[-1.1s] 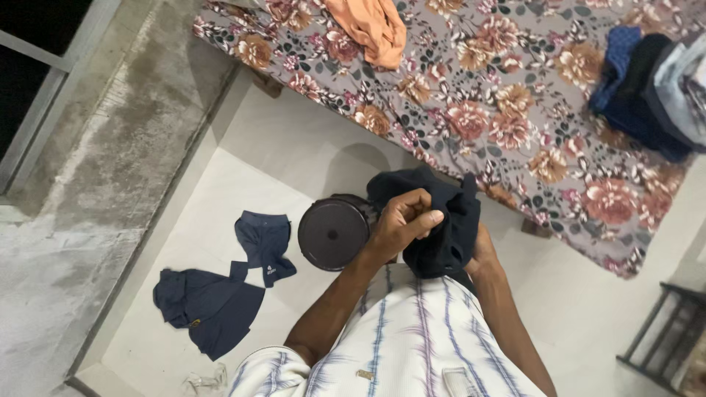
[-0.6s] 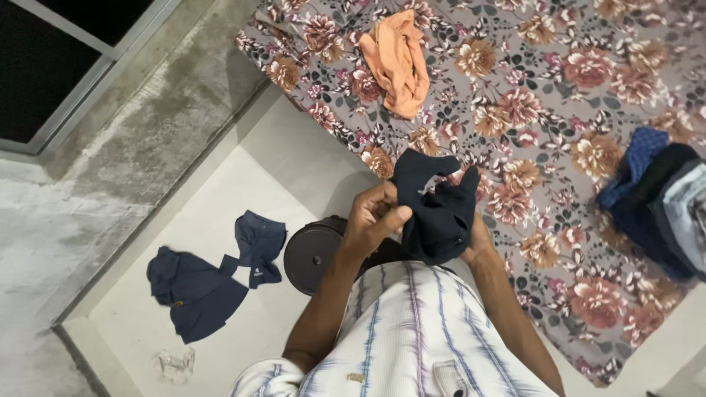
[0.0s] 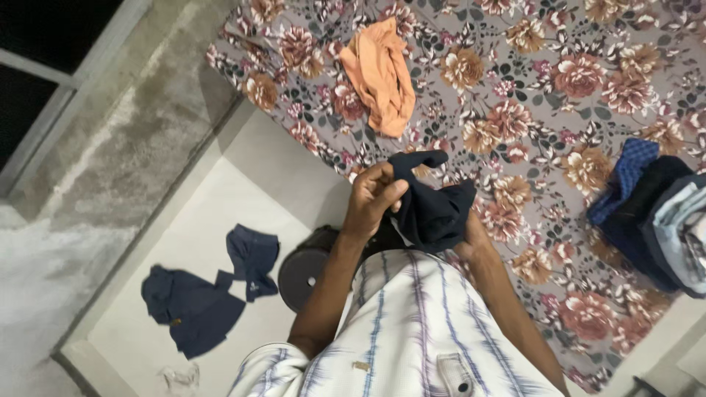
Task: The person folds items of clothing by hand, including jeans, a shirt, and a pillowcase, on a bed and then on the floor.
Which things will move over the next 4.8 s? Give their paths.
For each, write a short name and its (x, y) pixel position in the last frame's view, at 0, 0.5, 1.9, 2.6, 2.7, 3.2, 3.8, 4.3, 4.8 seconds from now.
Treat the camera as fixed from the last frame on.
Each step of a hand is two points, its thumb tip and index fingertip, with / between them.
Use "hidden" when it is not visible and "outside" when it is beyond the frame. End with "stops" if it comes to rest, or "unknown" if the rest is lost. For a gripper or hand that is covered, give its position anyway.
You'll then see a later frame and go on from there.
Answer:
black long-sleeved garment: (432, 207) (411, 83) (396, 119) (396, 119) (396, 119) (396, 119) (396, 119) hidden hidden
left hand: (403, 186)/(400, 188) (388, 55)/(381, 59) (399, 256)/(393, 237) (313, 391)/(309, 375) outside/(304, 386) outside/(272, 395) outside outside outside
right hand: (457, 198)/(437, 201) (423, 57)/(411, 60) (423, 208)/(410, 211) (333, 336)/(332, 338) (325, 345)/(325, 347) (282, 350)/(283, 351) (266, 384)/(271, 382) outside outside

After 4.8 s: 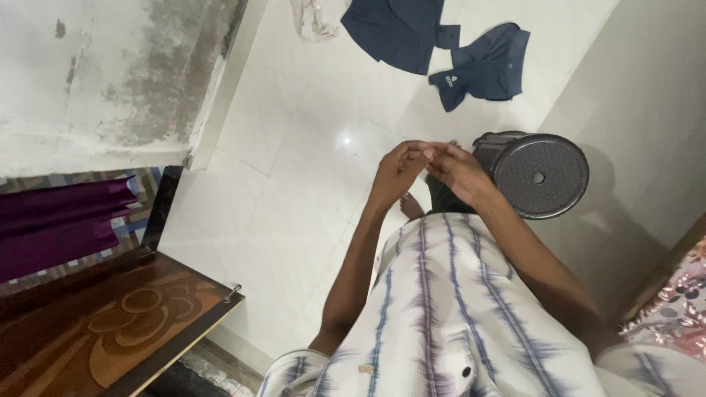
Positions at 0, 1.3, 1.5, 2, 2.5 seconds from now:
left hand: (425, 156)/(425, 147) outside outside (514, 25)/(510, 30) (469, 72)/(467, 77)
right hand: (432, 151)/(426, 148) outside outside (496, 86)/(496, 94) (493, 97)/(500, 107)

